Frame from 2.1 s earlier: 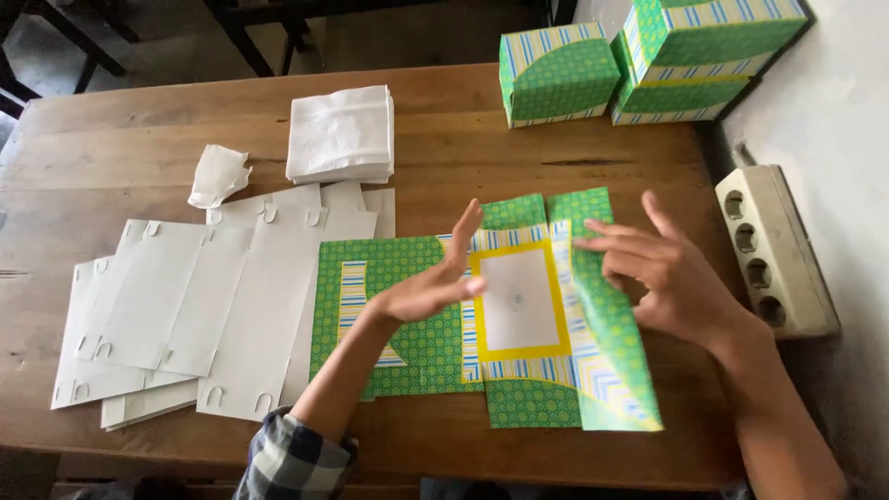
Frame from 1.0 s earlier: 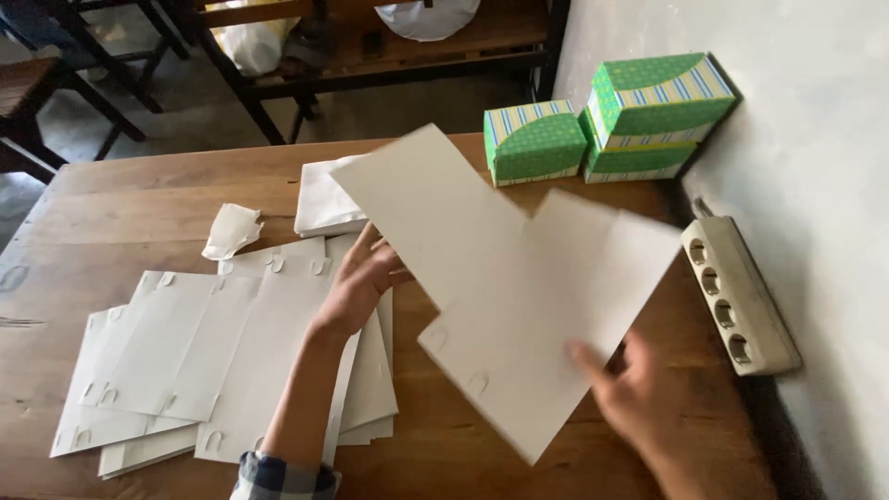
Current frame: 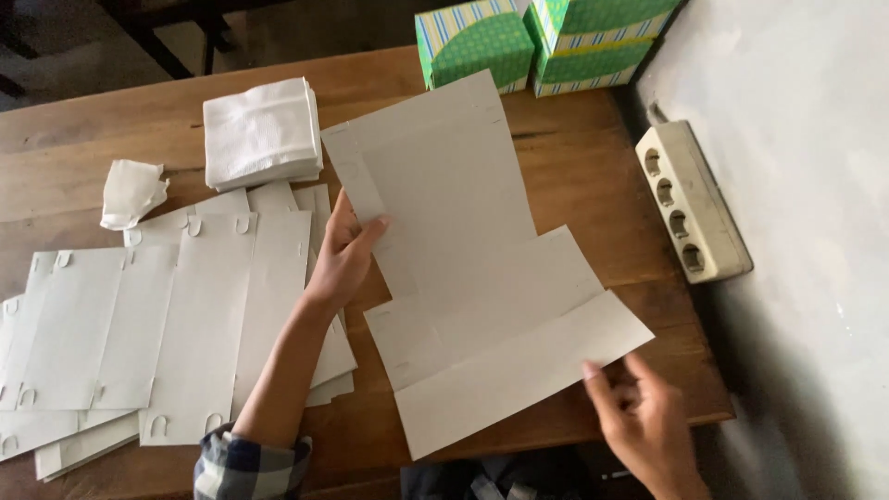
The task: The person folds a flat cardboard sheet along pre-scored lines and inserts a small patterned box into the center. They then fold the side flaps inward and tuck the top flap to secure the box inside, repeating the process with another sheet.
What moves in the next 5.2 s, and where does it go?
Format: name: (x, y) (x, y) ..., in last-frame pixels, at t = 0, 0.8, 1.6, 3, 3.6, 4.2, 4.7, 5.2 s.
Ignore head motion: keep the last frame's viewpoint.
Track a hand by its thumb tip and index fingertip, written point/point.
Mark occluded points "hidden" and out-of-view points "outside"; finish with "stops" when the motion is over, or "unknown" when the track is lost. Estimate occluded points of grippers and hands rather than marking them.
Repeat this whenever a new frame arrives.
green patterned cardboard box blank with white back: (465, 271) (484, 278) (489, 287) (495, 273) stops
left hand: (385, 214)/(386, 180) (567, 432)/(541, 357) (596, 434)/(574, 361) (607, 433)/(577, 364) (608, 429)/(578, 362) (610, 429)/(568, 357) (580, 403)/(563, 359) (572, 391)/(563, 360)
right hand: (584, 374)/(609, 401) (589, 368)/(611, 368) (600, 399)/(582, 362) (582, 335)/(587, 298) (573, 331)/(585, 290) (579, 352)/(584, 300) (588, 378)/(580, 320) (588, 382)/(583, 316)

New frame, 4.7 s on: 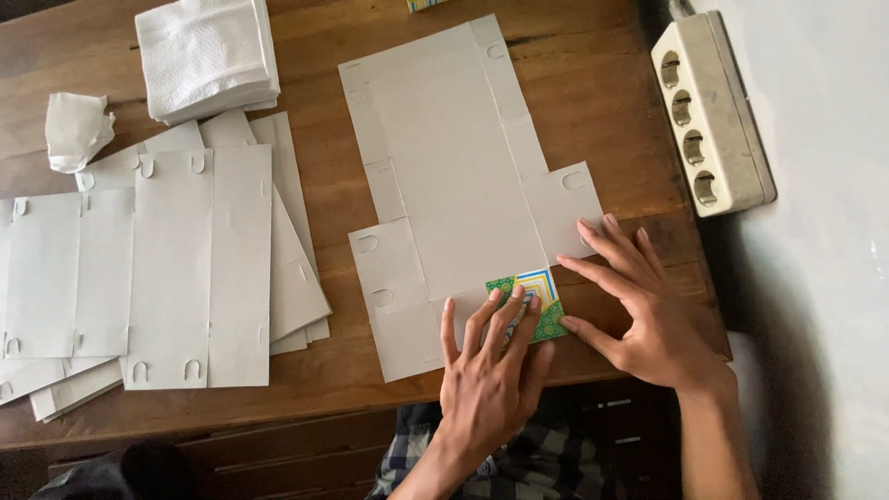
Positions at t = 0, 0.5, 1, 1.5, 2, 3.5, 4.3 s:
green patterned cardboard box blank with white back: (463, 206) (462, 206) (463, 206) (464, 205) (463, 205) (465, 204) (446, 188)
left hand: (552, 348)/(537, 303) (545, 336)/(537, 304) (544, 336)/(537, 304) (545, 337)/(538, 304) (544, 336)/(537, 304) (545, 337)/(538, 302) (432, 382)/(386, 355)
right hand: (564, 322)/(558, 260) (564, 326)/(561, 256) (557, 292)/(568, 240) (552, 262)/(566, 236) (556, 283)/(559, 239) (557, 287)/(567, 240) (490, 342)/(467, 324)

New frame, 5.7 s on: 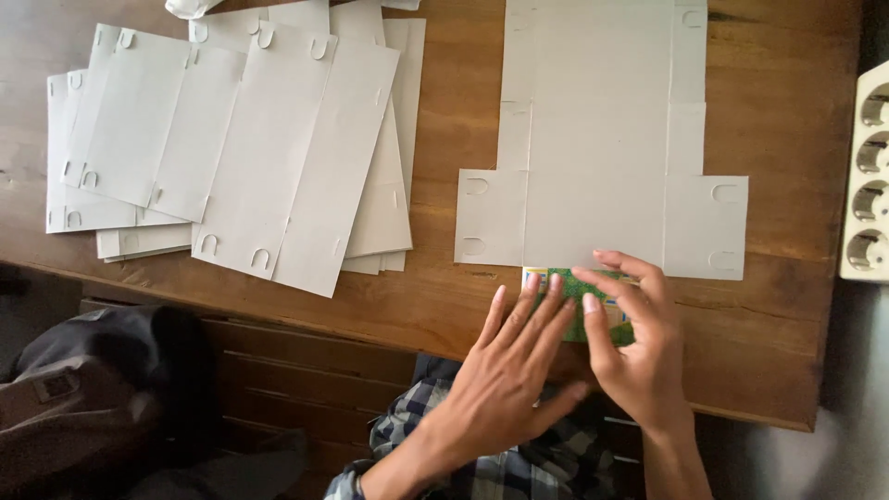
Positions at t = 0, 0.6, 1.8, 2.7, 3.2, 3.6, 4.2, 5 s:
green patterned cardboard box blank with white back: (597, 153) (602, 157) (589, 166) (602, 163) (601, 167) (599, 165) (596, 170) (616, 196)
left hand: (589, 385)/(575, 299) (523, 261)/(522, 203) (535, 329)/(542, 230) (530, 305)/(543, 227) (536, 284)/(544, 226) (533, 313)/(551, 234) (540, 361)/(560, 279) (522, 353)/(506, 281)
right hand: (595, 297)/(576, 273) (579, 297)/(566, 282) (581, 299)/(565, 279) (586, 298)/(570, 276) (584, 300)/(569, 280) (583, 304)/(569, 282) (671, 315)/(641, 279) (735, 314)/(771, 305)

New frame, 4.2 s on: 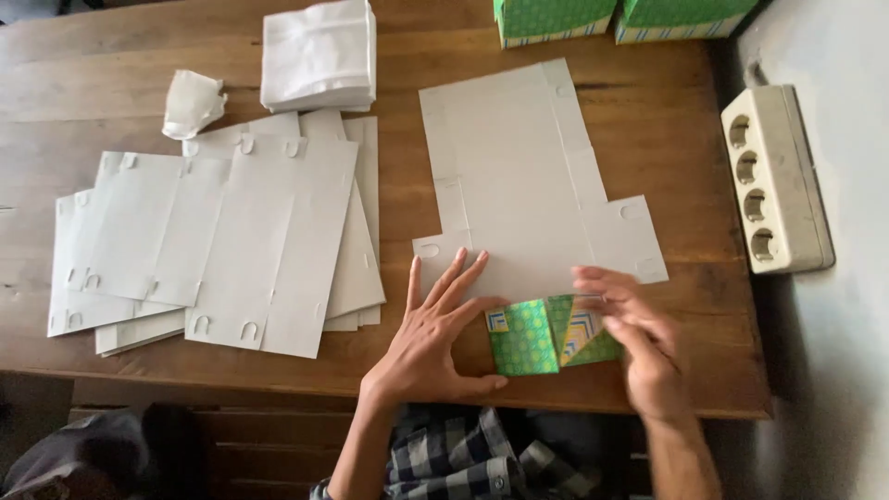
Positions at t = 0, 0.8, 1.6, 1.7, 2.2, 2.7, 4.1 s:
green patterned cardboard box blank with white back: (522, 211) (540, 230) (535, 222) stops
left hand: (508, 383)/(512, 306) (482, 372)/(462, 312) (502, 303)/(501, 281) (549, 338)/(565, 340) (612, 359)/(593, 295) (585, 360)/(535, 347) (590, 333)/(577, 296)
right hand: (608, 322)/(578, 295) (665, 314)/(691, 301) (611, 300)/(627, 295) (608, 296)/(630, 296) (698, 295)/(640, 291) (603, 299)/(580, 293) (593, 260)/(610, 225)

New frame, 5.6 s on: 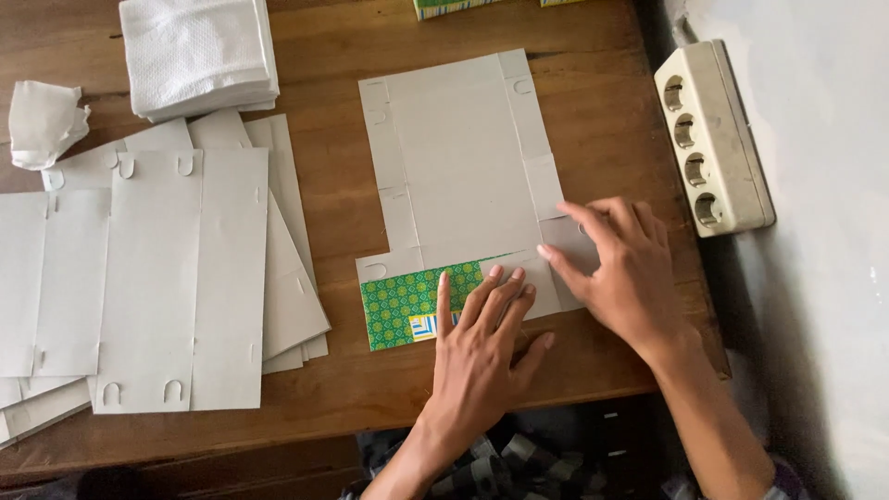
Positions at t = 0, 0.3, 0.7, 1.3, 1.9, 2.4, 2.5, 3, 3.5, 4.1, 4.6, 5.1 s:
green patterned cardboard box blank with white back: (475, 225) (474, 223) (470, 219) (468, 222) (462, 220) (455, 222) (454, 223) (457, 225) stops
left hand: (551, 333)/(533, 295) (536, 330)/(534, 293) (430, 344)/(361, 296) (423, 343)/(354, 300) (429, 343)/(386, 279) (366, 312)/(378, 273) (382, 327)/(402, 294) (419, 319)/(429, 289) (421, 274)/(399, 243) (440, 331)/(408, 241) (438, 340)/(409, 239) (420, 284)/(407, 242)
right hand: (548, 249)/(561, 208) (559, 304)/(553, 259) (483, 340)/(456, 286) (462, 344)/(423, 302) (457, 342)/(444, 284) (461, 341)/(415, 302) (461, 343)/(431, 306) (454, 343)/(450, 282) stops

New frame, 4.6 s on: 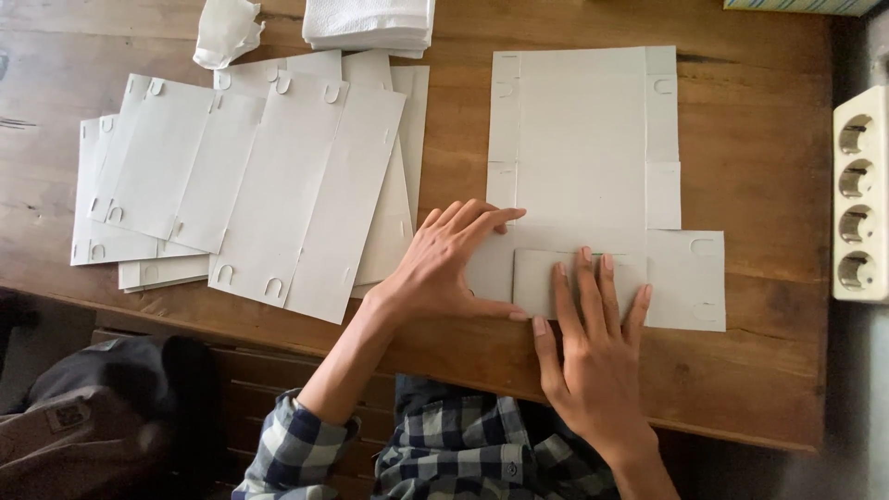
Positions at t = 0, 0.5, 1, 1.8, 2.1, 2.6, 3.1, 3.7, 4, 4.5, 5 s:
green patterned cardboard box blank with white back: (581, 211) (581, 211) (582, 212) (580, 211) (582, 211) (589, 211) (588, 212) (602, 217) (608, 252) (597, 275) (667, 287)
left hand: (525, 316)/(524, 213) (519, 260)/(518, 216) (518, 270)/(518, 220) (517, 270)/(520, 221) (518, 251)/(516, 221) (569, 350)/(522, 229) (594, 361)/(533, 254) (566, 371)/(538, 268) (558, 437)/(598, 423) (592, 457)/(637, 450) (698, 465)/(743, 456)
right hand: (538, 324)/(555, 268) (534, 324)/(555, 268) (534, 325)/(555, 267) (532, 326)/(553, 268) (532, 325)/(554, 266) (589, 325)/(613, 278) (707, 336)/(711, 302) (761, 330)/(755, 298) (795, 294)/(818, 270) (811, 335)/(765, 291) (883, 424)/outside

